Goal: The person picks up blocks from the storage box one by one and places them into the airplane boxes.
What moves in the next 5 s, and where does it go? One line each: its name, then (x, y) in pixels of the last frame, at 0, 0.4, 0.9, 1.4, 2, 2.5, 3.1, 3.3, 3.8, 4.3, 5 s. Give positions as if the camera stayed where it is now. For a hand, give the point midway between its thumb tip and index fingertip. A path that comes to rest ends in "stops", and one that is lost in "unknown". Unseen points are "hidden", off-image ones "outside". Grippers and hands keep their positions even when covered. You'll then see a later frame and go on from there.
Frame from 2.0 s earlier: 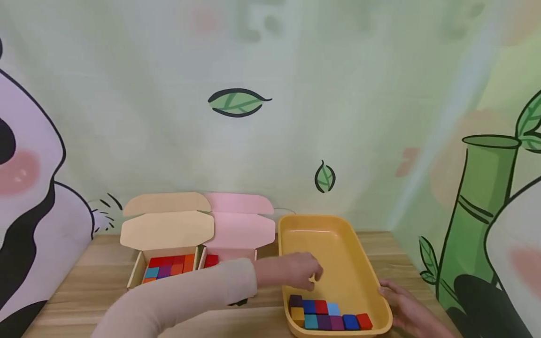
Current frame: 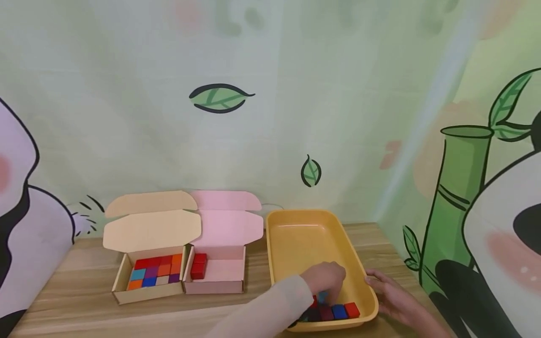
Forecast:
light blue block: (334, 284) (342, 273) (327, 250) (275, 244) (217, 249) (214, 254) (217, 262) (214, 266) (214, 265) (212, 261) (212, 261)

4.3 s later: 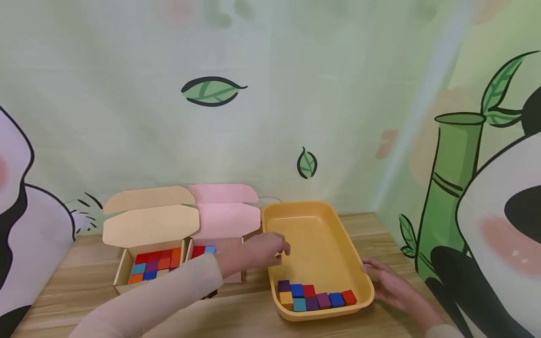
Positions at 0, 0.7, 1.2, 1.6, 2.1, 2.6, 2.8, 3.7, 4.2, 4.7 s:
red block: (348, 298) (348, 298) (351, 294) (353, 291) (359, 266) (305, 249) (277, 246) (223, 246) (223, 250) (222, 258)
left hand: (279, 251) (339, 283) (340, 291) (348, 283) (352, 262) (304, 245) (279, 240) (227, 244) (225, 246) (225, 250)

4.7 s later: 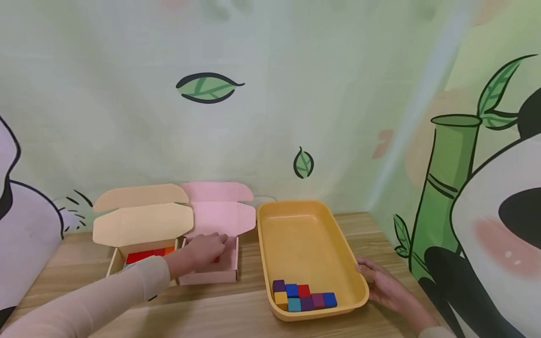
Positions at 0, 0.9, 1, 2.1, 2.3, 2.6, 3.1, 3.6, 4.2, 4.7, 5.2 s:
dark blue block: (330, 300) (330, 300) (330, 300) (349, 280) (351, 269) (330, 261) (252, 241) (207, 248) (204, 258) stops
left hand: (219, 250) (303, 269) (311, 275) (341, 277) (345, 266) (325, 257) (253, 239) (212, 245) (210, 254) (210, 256) (238, 251)

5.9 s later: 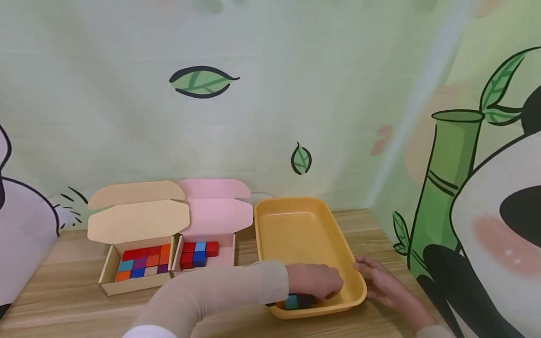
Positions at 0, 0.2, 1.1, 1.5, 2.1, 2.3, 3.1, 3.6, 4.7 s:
purple block: hidden hidden (330, 282) (303, 249) (209, 252) (207, 250) (212, 256) (213, 259) hidden
left hand: (316, 287) (315, 286) (320, 279) (299, 248) (213, 250) (211, 249) (217, 252) (219, 252) (301, 280)

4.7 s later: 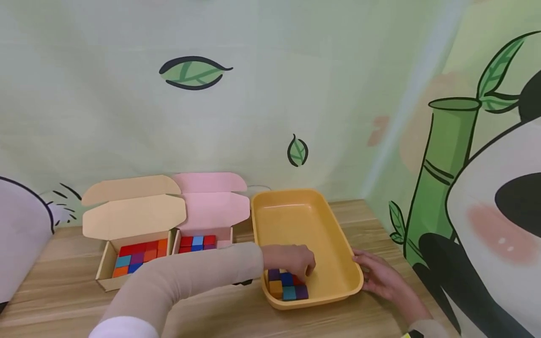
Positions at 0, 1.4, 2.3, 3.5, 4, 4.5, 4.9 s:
red block: (298, 280) (316, 242) (237, 228) (186, 258) stops
left hand: (298, 270) (312, 243) (241, 229) (193, 252) (191, 253) unknown

